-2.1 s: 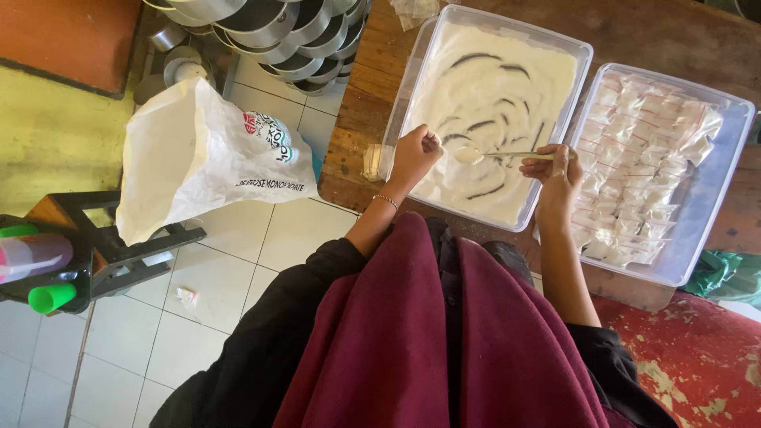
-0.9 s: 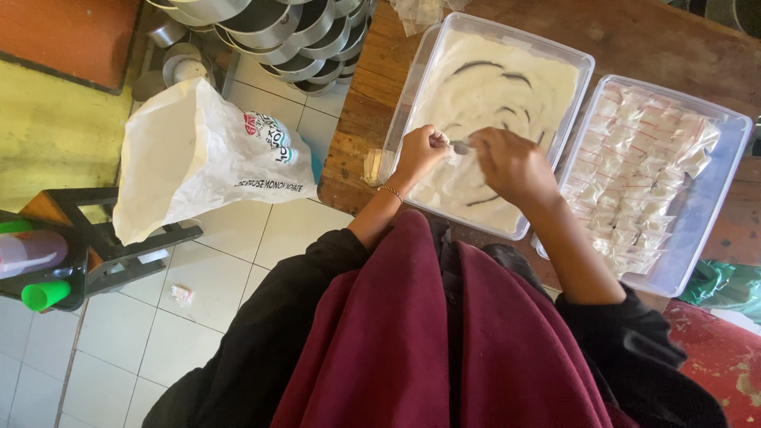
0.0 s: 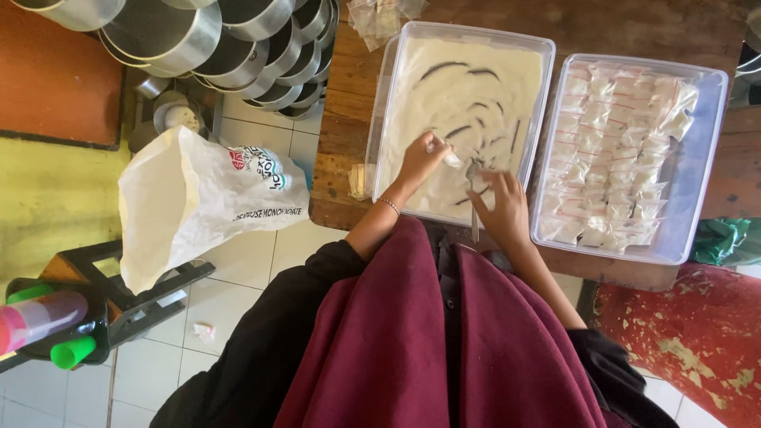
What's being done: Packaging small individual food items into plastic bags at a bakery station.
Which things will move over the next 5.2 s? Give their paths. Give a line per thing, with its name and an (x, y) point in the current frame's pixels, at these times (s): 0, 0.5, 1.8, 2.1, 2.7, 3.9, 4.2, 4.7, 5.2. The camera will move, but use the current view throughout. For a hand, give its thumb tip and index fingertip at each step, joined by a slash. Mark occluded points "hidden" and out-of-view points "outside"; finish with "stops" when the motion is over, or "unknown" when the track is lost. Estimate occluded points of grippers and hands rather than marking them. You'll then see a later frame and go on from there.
small clear zip bag: (449, 156) (474, 164) (521, 183) (535, 187) (565, 192) (599, 185) hidden hidden hidden
left hand: (448, 147)/(443, 152) (472, 157)/(471, 152) (522, 168)/(521, 168) (532, 173)/(535, 171) (563, 179)/(565, 178) (549, 172)/(547, 169) (492, 157)/(491, 153) (330, 163)/(329, 157) (331, 199)/(336, 188)
right hand: (469, 192)/(481, 178) (487, 157)/(488, 154) (536, 168)/(531, 175) (553, 173)/(548, 177) (583, 180)/(576, 183) (581, 183)/(600, 174) (549, 151)/(568, 135) (360, 176)/(360, 168) (347, 192)/(341, 168)

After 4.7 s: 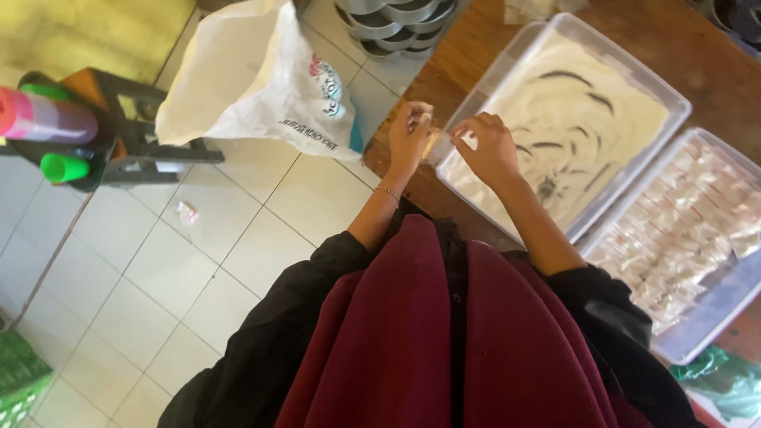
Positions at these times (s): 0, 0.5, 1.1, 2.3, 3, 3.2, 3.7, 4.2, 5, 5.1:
small clear zip bag: hidden (413, 144) (421, 137) (466, 124) (521, 152) (530, 153) (538, 160) stops
left hand: (427, 115)/(428, 109) (398, 152)/(406, 144) (402, 173)/(407, 151) (456, 122)/(459, 115) (512, 151)/(507, 147) (532, 161)/(525, 157) (534, 166)/(536, 162) (532, 169)/(526, 163) (525, 169)/(525, 168) (524, 169)/(524, 167)
right hand: (455, 140)/(459, 133) (418, 152)/(424, 127) (425, 134)/(430, 127) (478, 118)/(475, 117) (527, 157)/(535, 160) (533, 158)/(537, 157) (546, 169)/(550, 160) (533, 178)/(543, 165) (536, 173)/(538, 173) (540, 172)/(543, 167)

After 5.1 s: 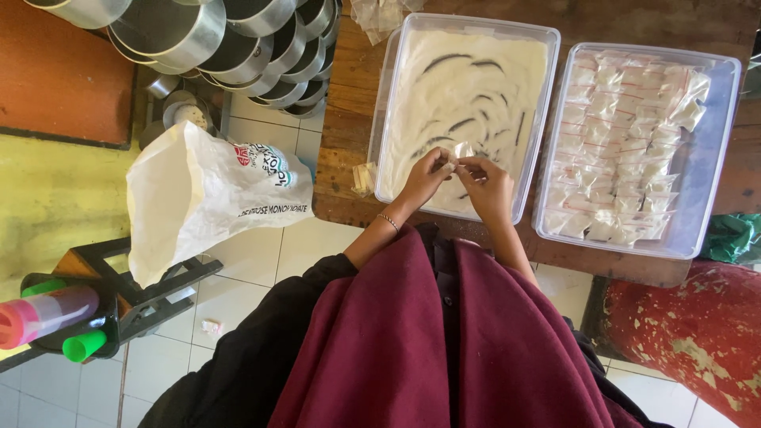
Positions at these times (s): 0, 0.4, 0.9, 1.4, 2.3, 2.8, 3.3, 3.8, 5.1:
small clear zip bag: (461, 153) (458, 154) (461, 159) (457, 164) (445, 173) (443, 184) (446, 192) (443, 197) (436, 207)
left hand: (453, 164)/(453, 162) (453, 165)/(445, 166) (459, 169)/(458, 171) (448, 171)/(446, 170) (448, 180)/(443, 164) (441, 188)/(437, 181) (442, 195)/(440, 189) (440, 202)/(439, 196) (432, 208)/(430, 203)
right hand: (462, 165)/(462, 159) (455, 174)/(459, 163) (466, 171)/(464, 170) (454, 176)/(457, 169) (450, 176)/(457, 172) (447, 187)/(450, 181) (452, 196)/(451, 189) (449, 202)/(448, 196) (442, 211)/(441, 203)

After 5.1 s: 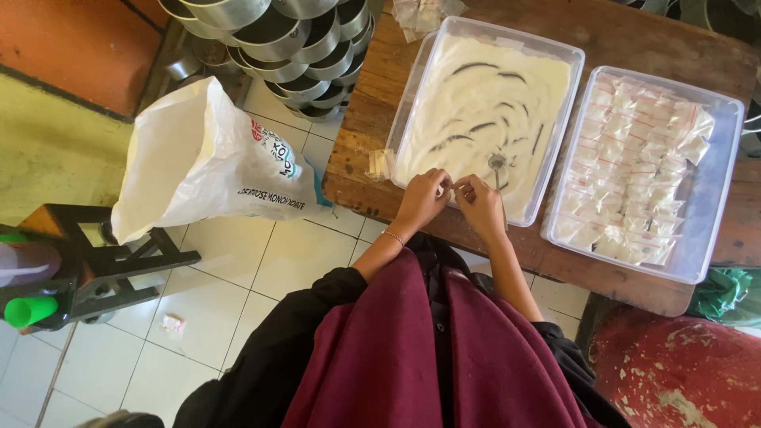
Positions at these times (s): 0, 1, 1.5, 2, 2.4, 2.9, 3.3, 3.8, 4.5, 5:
metal spoon: (501, 190) (501, 190) (509, 182) (513, 153) (495, 112) (461, 168) (475, 164) (505, 166) (509, 148) (501, 140)
small clear zip bag: (452, 188) (452, 182) (427, 166) (411, 172) (406, 176) (387, 155) (395, 146) (428, 148) (459, 151) (455, 148)
left hand: (448, 189)/(447, 183) (454, 182)/(451, 178) (429, 162)/(425, 160) (412, 173)/(411, 169) (405, 175)/(405, 172) (375, 152)/(374, 150) (387, 143)/(382, 143) (432, 147)/(426, 147) (455, 151)/(452, 149) (450, 146)/(448, 145)
right hand: (458, 193)/(458, 185) (468, 183)/(476, 172) (514, 197)/(516, 187) (526, 156)/(519, 149) (515, 106)/(508, 105) (474, 155)/(462, 161) (506, 155)/(491, 158) (543, 160)/(527, 162) (548, 134)/(531, 140) (539, 122)/(525, 129)

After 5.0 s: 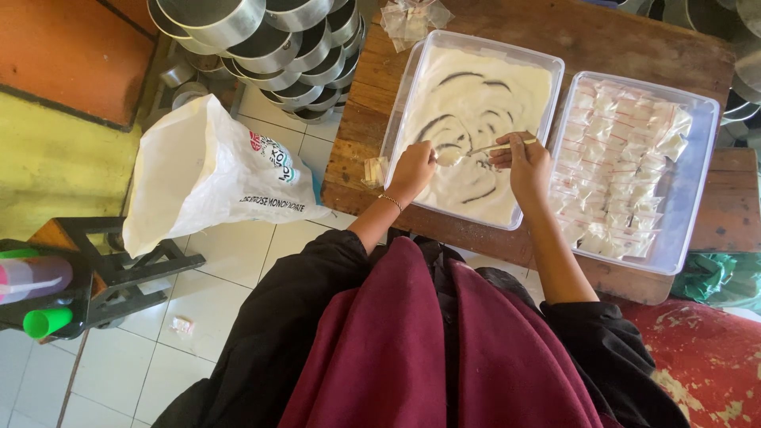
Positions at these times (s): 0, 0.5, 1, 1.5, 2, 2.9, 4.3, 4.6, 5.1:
metal spoon: (483, 150) (476, 148) (454, 151) (503, 159) (471, 189) (494, 173) (447, 158) (471, 155) (477, 212)
small clear zip bag: (438, 159) (442, 159) (446, 157) (429, 151) (416, 137) (428, 162) (437, 169) (438, 170) (442, 162)
left hand: (432, 157)/(430, 157) (436, 157)/(433, 158) (443, 156)/(438, 160) (424, 146)/(420, 146) (407, 131)/(403, 132) (426, 157)/(417, 154) (433, 162)/(428, 168) (434, 162)/(428, 169) (436, 157)/(430, 156)
right hand: (516, 135)/(502, 142) (500, 131)/(490, 137) (462, 143)/(464, 143) (522, 158)/(516, 158) (482, 182)/(473, 184) (530, 166)/(516, 169) (453, 154)/(453, 154) (482, 148)/(476, 147) (473, 223)/(474, 211)

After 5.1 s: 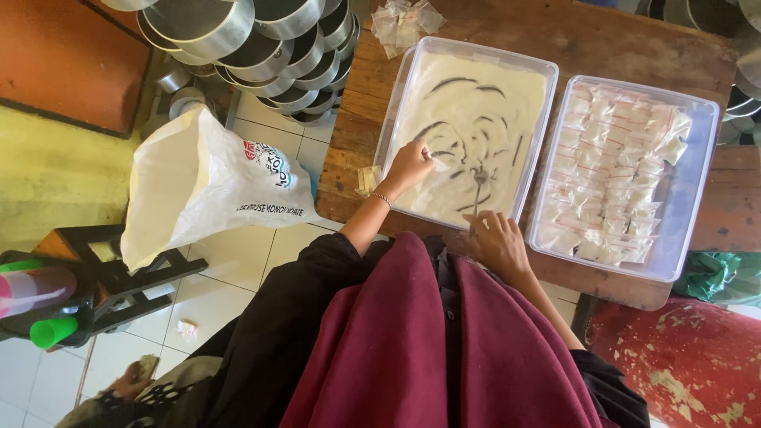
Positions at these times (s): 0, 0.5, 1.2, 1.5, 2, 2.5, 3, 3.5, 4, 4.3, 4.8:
small clear zip bag: (436, 164) (451, 174) (455, 175) (453, 173) (452, 177) (452, 176) (461, 172) (517, 193) (597, 219) (577, 220) (583, 207)
left hand: (430, 159)/(424, 158) (443, 161)/(437, 166) (448, 167)/(451, 165) (447, 164)/(450, 162) (446, 165)/(450, 166) (449, 166)/(453, 164) (459, 166)/(457, 165) (503, 177)/(500, 175) (513, 185)/(508, 187) (511, 186)/(505, 186) (491, 184)/(487, 183)
right hand: (468, 225)/(469, 214) (461, 180)/(469, 161) (467, 166)/(467, 167) (465, 164)/(465, 164) (460, 165)/(457, 170) (462, 164)/(461, 168) (465, 176)/(465, 179) (525, 196)/(527, 190) (603, 222)/(603, 216) (584, 220)/(584, 212) (573, 203)/(600, 192)

